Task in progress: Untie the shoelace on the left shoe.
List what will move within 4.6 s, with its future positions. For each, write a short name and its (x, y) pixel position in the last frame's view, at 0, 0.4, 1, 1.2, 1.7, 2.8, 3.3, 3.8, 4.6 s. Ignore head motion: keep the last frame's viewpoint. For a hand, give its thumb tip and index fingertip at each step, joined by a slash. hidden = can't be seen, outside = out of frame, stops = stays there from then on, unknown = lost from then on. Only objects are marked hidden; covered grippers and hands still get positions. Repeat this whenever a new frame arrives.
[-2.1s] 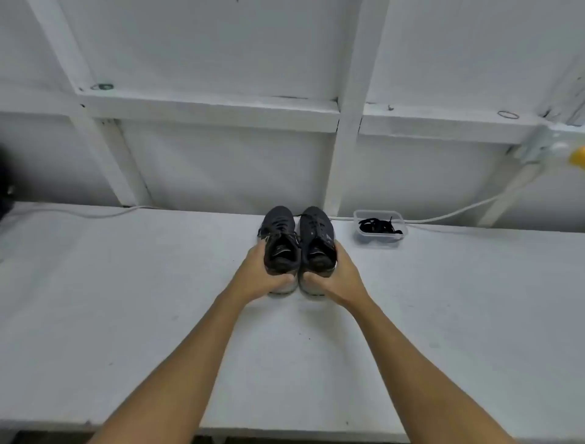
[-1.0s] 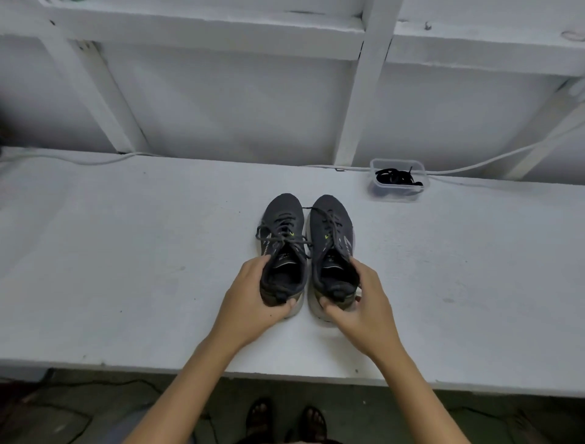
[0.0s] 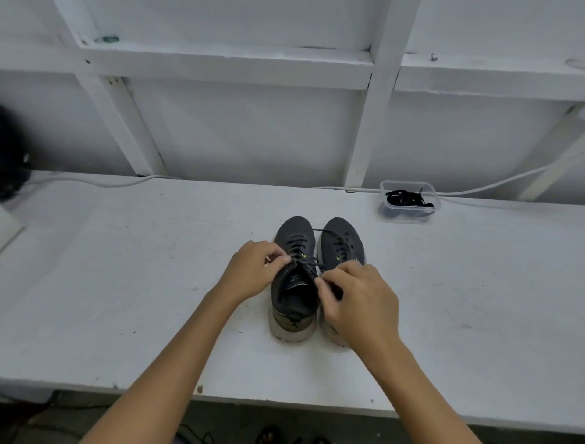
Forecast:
dark gray sneaker: (295, 277) (295, 277) (292, 279) (292, 279) (292, 278) (283, 278) stops
dark gray shoelace: (298, 259) (297, 260) (285, 255) (281, 255) (291, 255) (284, 253) (285, 257) (283, 262) (283, 256)
left hand: (286, 255)/(287, 263) (287, 259)/(288, 262) (265, 229)/(267, 237) (227, 213)/(229, 216) (283, 250)/(293, 243) (274, 270)/(261, 234) (280, 264)/(268, 259) (274, 265)/(285, 256) (276, 260)/(275, 262)
right hand: (319, 283)/(325, 287) (329, 251)/(329, 253) (290, 265)/(291, 263) (292, 267)/(291, 264) (292, 265)/(292, 260) (298, 265)/(295, 264) (303, 257)/(298, 252) (284, 271)/(295, 260) (290, 257)/(290, 264)

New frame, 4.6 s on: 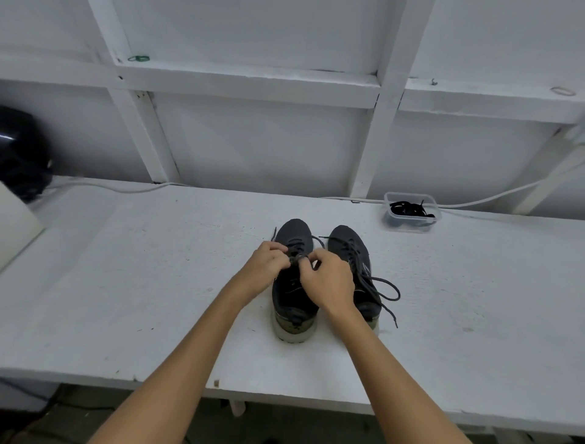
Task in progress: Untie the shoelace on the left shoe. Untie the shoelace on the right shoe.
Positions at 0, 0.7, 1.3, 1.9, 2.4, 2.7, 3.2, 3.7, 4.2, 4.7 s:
dark gray sneaker: (293, 280) (293, 280) (293, 280) (293, 280) (292, 279) (292, 278) (289, 276) (288, 276) stops
dark gray shoelace: (297, 257) (306, 237) (313, 224) (294, 248) (291, 253) (290, 252) (285, 251) (283, 248) stops
left hand: (291, 261)/(289, 263) (306, 255)/(299, 246) (317, 230)/(316, 234) (237, 230)/(254, 241) (285, 265)/(289, 269) (280, 257)/(284, 264) (271, 252)/(276, 255) (253, 235)/(260, 241) (271, 255)/(278, 260) (272, 260)/(277, 262)
right hand: (303, 258)/(304, 265) (322, 215)/(316, 230) (323, 216)/(316, 225) (354, 220)/(353, 237) (299, 265)/(298, 269) (310, 269)/(299, 261) (306, 268)/(298, 258) (306, 268)/(298, 260) (291, 270)/(290, 260) (296, 266)/(297, 255)

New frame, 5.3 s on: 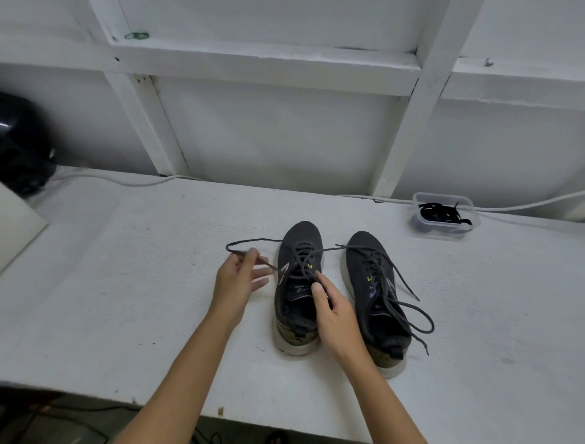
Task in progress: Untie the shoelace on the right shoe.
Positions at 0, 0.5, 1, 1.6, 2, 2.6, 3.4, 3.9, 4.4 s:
left hand: (255, 249)/(262, 257) (286, 270)/(295, 269) (292, 270)/(293, 262) (282, 274)/(288, 262) (282, 271)/(289, 260) (278, 274)/(284, 259) stops
right hand: (314, 284)/(313, 268) (317, 284)/(313, 269) (314, 283)/(310, 268) (312, 271)/(309, 278) (303, 267)/(299, 275) (317, 254)/(312, 265) (304, 252)/(296, 272) (348, 242)/(337, 253) (349, 236)/(342, 245)

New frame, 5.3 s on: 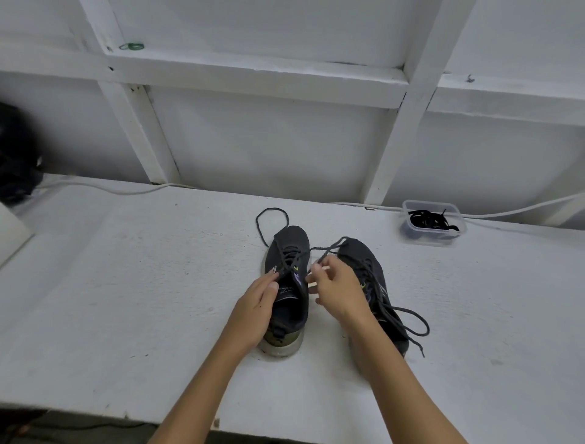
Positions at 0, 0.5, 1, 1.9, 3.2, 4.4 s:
left hand: (274, 282)/(280, 268) (272, 268)/(282, 271) (280, 263)/(281, 268) (284, 268)/(284, 271) (250, 245)/(255, 250) (258, 251)/(263, 256)
right hand: (313, 263)/(312, 274) (297, 279)/(287, 279) (309, 285)/(297, 277) (309, 286)/(303, 274) stops

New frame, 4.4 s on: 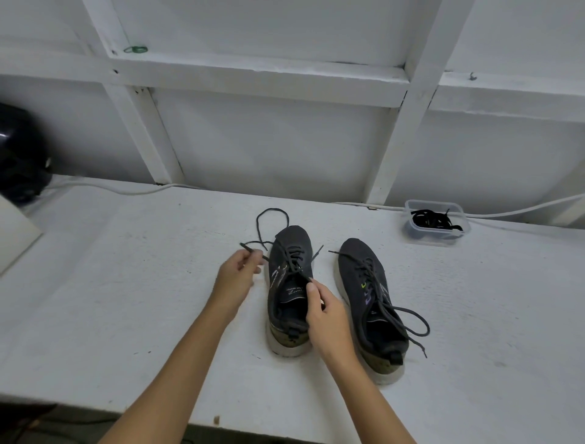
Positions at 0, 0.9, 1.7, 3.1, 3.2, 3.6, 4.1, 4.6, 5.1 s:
left hand: (259, 250)/(264, 255) (274, 259)/(271, 269) (290, 281)/(290, 268) (289, 279)/(284, 263) (289, 279)/(285, 263) (305, 281)/(292, 264) (318, 291)/(292, 272) stops
right hand: (311, 285)/(303, 278) (306, 284)/(306, 275) (308, 274)/(302, 277) (309, 261)/(310, 267) (317, 253)/(315, 259) (313, 257)/(316, 267) (320, 247)/(317, 256) (311, 256)/(310, 264) (310, 255)/(313, 264)

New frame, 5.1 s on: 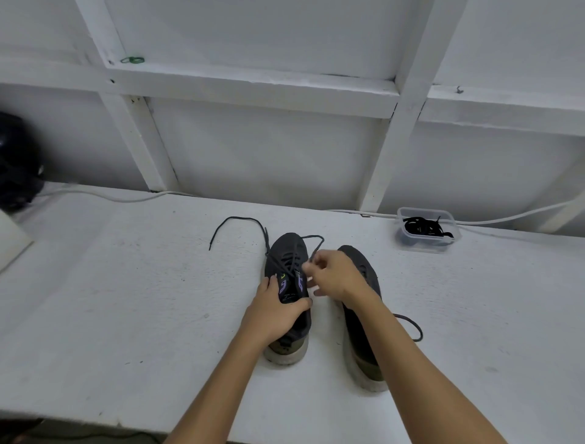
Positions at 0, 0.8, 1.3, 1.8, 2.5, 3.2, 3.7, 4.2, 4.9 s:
left hand: (310, 297)/(284, 276) (308, 297)/(278, 272) (305, 296)/(281, 275) (306, 296)/(278, 271) (283, 276)/(284, 273) (283, 271)/(283, 271) (284, 271)/(279, 272) (281, 271)/(279, 275) (278, 263)/(277, 267)
right hand: (304, 263)/(307, 272) (301, 266)/(304, 273) (301, 267)/(303, 274) (328, 253)/(324, 257) (270, 292)/(282, 281) (271, 288)/(287, 283) (278, 291)/(292, 282) (279, 291)/(288, 287) (280, 291)/(288, 288)

